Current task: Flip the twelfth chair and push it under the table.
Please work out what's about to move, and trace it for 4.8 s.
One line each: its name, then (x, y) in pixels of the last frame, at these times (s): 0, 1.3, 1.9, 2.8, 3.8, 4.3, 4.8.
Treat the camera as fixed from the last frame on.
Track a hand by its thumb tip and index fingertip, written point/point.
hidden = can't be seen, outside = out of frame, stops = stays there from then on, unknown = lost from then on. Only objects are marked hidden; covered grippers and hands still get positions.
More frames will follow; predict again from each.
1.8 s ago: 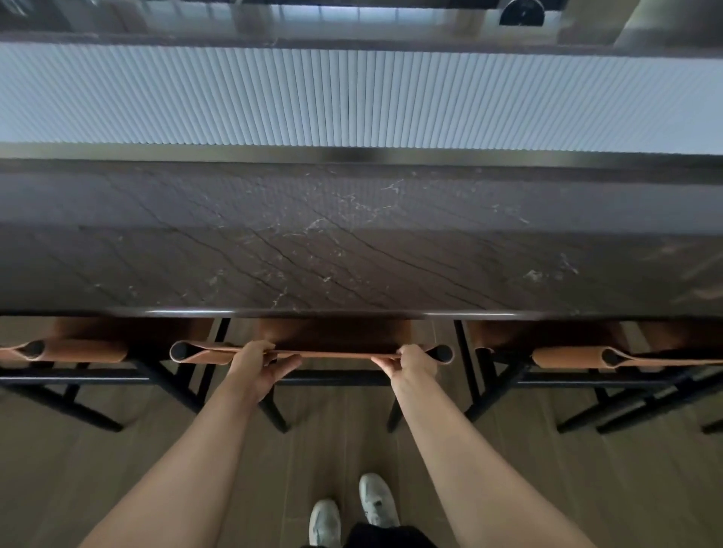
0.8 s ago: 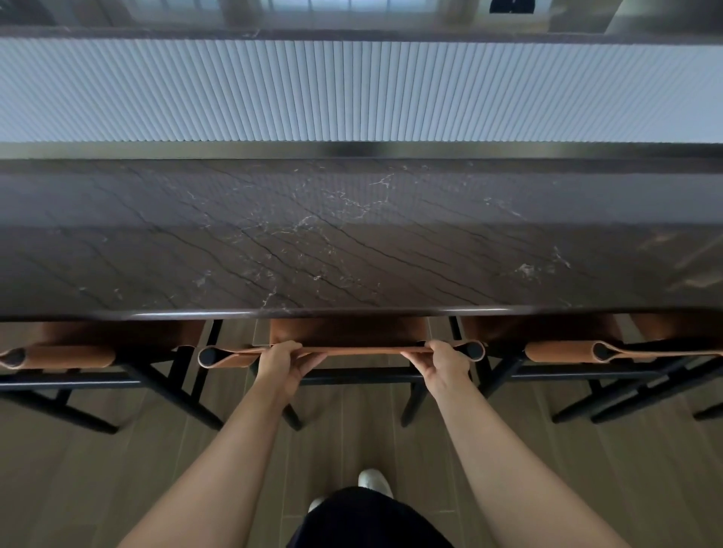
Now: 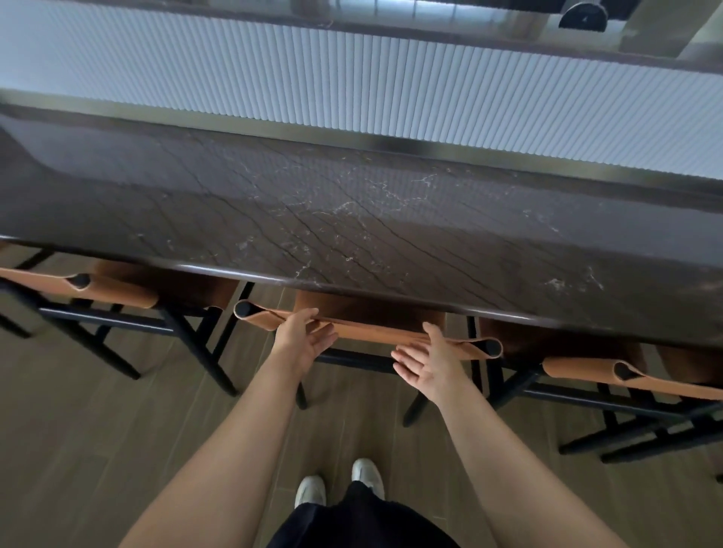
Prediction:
tan leather chair with black frame: (90, 289) (90, 289) (90, 289) (92, 293) (94, 303) (113, 296) (107, 294)
left hand: (322, 316)/(321, 315) outside/(9, 347) outside outside outside/(6, 276) (26, 274)/(43, 271) (28, 263)/(44, 271)
right hand: (418, 326)/(406, 341) (104, 330)/(95, 348) (33, 281)/(35, 300) (60, 272)/(68, 278) (94, 302)/(102, 294) (127, 294)/(131, 288) (138, 284)/(146, 289)

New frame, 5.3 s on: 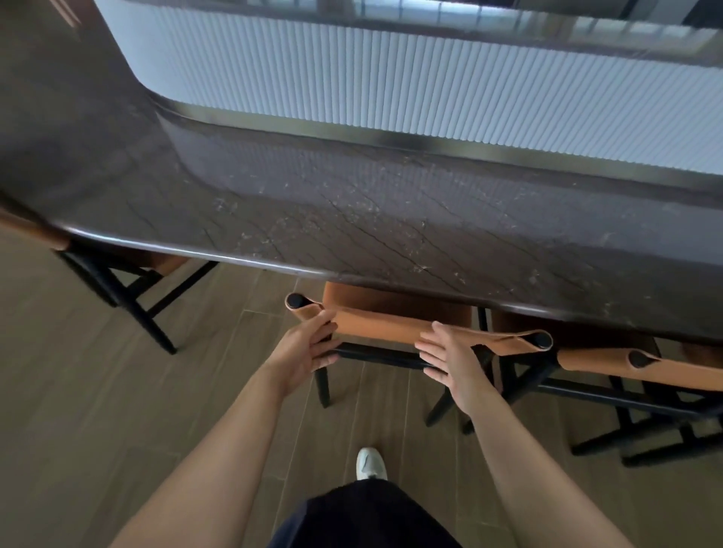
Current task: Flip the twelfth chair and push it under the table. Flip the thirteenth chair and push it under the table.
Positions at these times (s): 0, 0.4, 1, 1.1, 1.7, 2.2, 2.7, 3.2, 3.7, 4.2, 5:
tan leather chair with black frame: (68, 243) (68, 243) (68, 243) (68, 243) (68, 243) (68, 243) (68, 243) (68, 243) (70, 235) (76, 238) (109, 300)
left hand: (328, 315)/(336, 317) (195, 365)/(212, 350) outside outside outside outside outside outside outside outside outside
right hand: (432, 325)/(420, 332) (312, 363)/(297, 356) (116, 352)/(118, 340) (89, 335)/(93, 325) (2, 256)/(6, 261) outside outside outside outside outside/(7, 212) (43, 283)/(68, 275)

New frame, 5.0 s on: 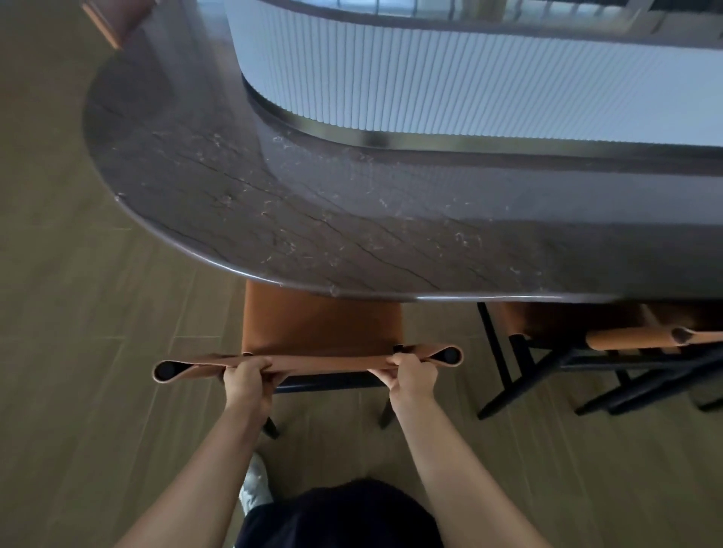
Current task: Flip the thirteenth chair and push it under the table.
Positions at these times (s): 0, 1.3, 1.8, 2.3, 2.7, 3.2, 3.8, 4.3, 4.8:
tan leather chair with black frame: (320, 359) (396, 358) (407, 363) (421, 343) (420, 343) (414, 342) (406, 342) (408, 341) (405, 333)
left hand: (270, 363)/(262, 359) (341, 351)/(341, 345) (356, 364)/(355, 353) (376, 331)/(375, 324) (374, 335)/(371, 324) (363, 333)/(364, 324) (357, 335)/(357, 327) (361, 322)/(361, 319) (344, 339)/(355, 334)
right hand: (385, 364)/(397, 349) (485, 353)/(486, 355) (510, 367)/(511, 357) (521, 335)/(522, 330) (517, 334)/(520, 331) (505, 335)/(509, 333) (498, 335)/(503, 330) (499, 324)/(498, 326) (498, 336)/(488, 336)

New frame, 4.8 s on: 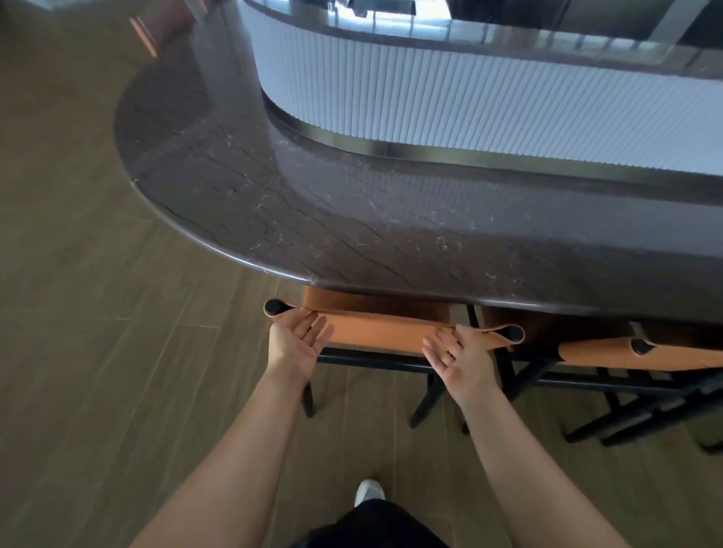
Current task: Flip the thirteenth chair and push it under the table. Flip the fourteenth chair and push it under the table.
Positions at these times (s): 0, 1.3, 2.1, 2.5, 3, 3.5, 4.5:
left hand: (306, 316)/(317, 313) outside outside outside outside outside outside
right hand: (451, 327)/(444, 328) (25, 283)/(33, 279) outside outside outside outside outside

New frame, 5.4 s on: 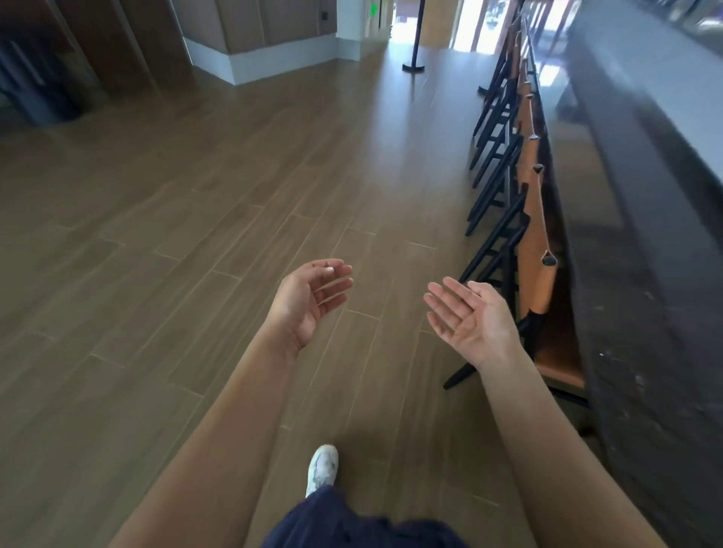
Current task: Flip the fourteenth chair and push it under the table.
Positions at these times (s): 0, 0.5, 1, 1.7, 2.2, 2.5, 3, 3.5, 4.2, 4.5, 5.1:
tan leather chair with black frame: (535, 254) (535, 254) (535, 254) (535, 254) (535, 254) (535, 254) (531, 259) (535, 267) (521, 274) (526, 283) (532, 281)
left hand: (330, 273)/(342, 264) (349, 197)/(359, 189) (406, 158)/(415, 160) (493, 143)/(502, 148) (522, 151)/(527, 160) (542, 173)/(539, 180) (541, 201)/(542, 204) (546, 204)/(551, 206) (535, 202)/(540, 207) (543, 204)/(548, 208) (547, 189)/(547, 194)
right hand: (467, 287)/(443, 283) (453, 232)/(436, 228) (488, 204)/(473, 201) (540, 194)/(526, 192) (542, 206)/(533, 206) (550, 225)/(542, 232) (539, 245)/(544, 249) (547, 245)/(551, 257) (532, 248)/(539, 251) (545, 253)/(549, 261) (562, 239)/(553, 250)

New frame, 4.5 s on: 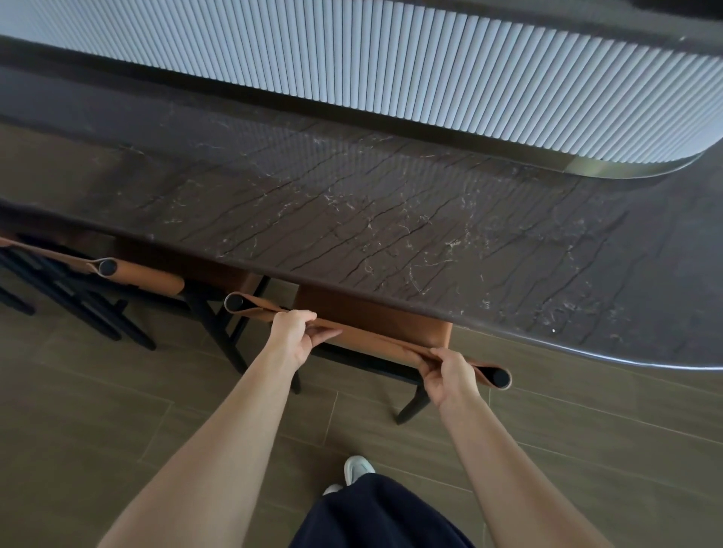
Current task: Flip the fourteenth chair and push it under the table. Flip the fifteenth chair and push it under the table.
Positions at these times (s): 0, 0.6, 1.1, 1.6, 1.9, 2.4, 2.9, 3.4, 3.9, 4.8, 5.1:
tan leather chair with black frame: (368, 342) (367, 335) (402, 337) stops
tan leather chair with black frame: (102, 269) (102, 269) (102, 269) (102, 269) (102, 269) (102, 269) (83, 262) (73, 262) (79, 272) (47, 263) outside
left hand: (318, 319)/(313, 307) (301, 309)/(299, 306) (161, 342)/(179, 324) outside/(25, 337) outside/(10, 281) outside/(13, 245) outside/(9, 233) outside (18, 250)/(28, 241) outside/(11, 240) outside
right hand: (425, 351)/(427, 344) (427, 329)/(420, 337) (296, 350)/(275, 348) (137, 349)/(121, 351) (112, 296)/(99, 303) (91, 264)/(92, 288) (91, 256)/(92, 262) (89, 270)/(111, 263) (116, 283)/(130, 276) (115, 258)/(113, 270) (15, 252)/(21, 254)

